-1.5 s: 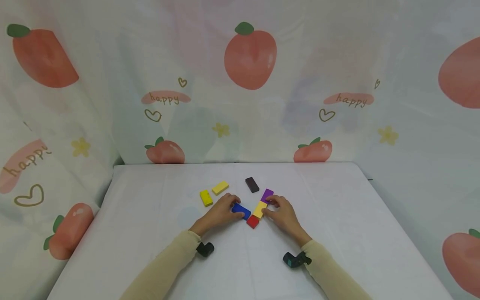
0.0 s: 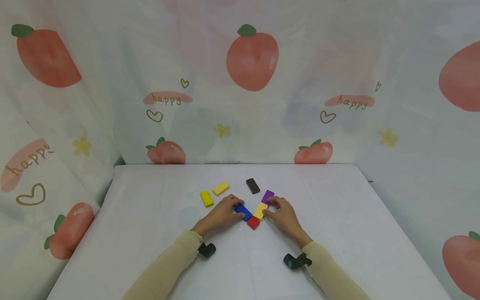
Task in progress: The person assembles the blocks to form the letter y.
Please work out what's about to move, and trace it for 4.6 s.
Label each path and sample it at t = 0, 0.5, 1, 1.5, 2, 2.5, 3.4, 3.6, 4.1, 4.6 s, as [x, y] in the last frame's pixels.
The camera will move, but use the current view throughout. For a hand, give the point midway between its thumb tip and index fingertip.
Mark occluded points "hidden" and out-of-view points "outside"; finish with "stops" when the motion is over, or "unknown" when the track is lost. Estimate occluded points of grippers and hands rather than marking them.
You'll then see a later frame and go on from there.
right hand: [274, 206] [274, 206] [274, 206] [275, 206] [271, 213] [265, 216] stops

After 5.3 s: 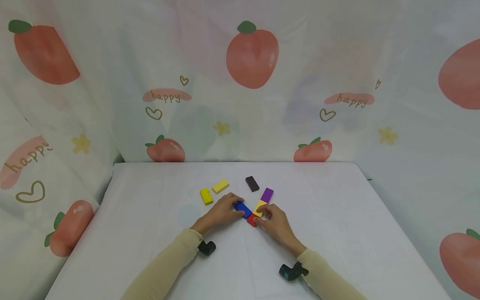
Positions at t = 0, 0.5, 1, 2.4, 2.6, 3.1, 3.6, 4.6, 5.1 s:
left hand: [253, 206] [253, 206] [250, 201] [231, 177] [229, 176] [228, 179] [229, 183] stops

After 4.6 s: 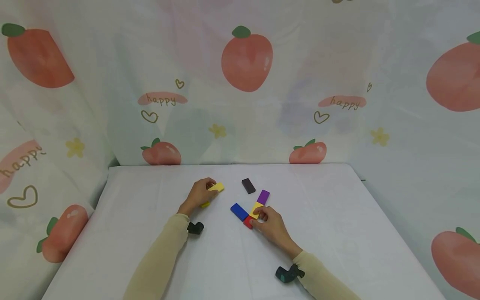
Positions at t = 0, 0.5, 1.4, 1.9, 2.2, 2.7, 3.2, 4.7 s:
pale yellow block: [216, 188] [215, 189] [214, 189] [213, 189] [214, 188] [216, 188] [219, 191] [226, 194]

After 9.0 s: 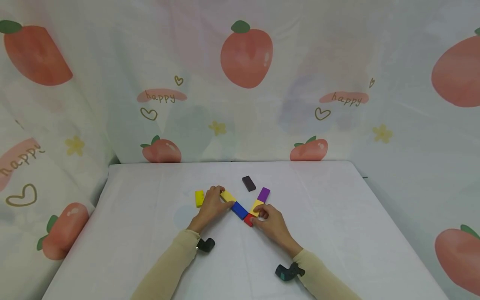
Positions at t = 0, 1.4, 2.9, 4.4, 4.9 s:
left hand: [238, 196] [225, 180] [210, 196] [211, 198] [214, 201]

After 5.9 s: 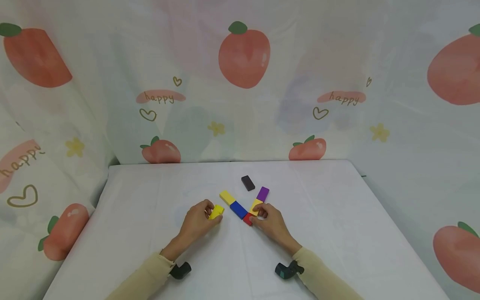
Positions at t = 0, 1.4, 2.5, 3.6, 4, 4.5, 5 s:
bright yellow block: [216, 212] [234, 228] [241, 228] stops
left hand: [227, 213] [245, 228] [250, 230] [253, 228] [253, 228] [245, 215] [242, 197]

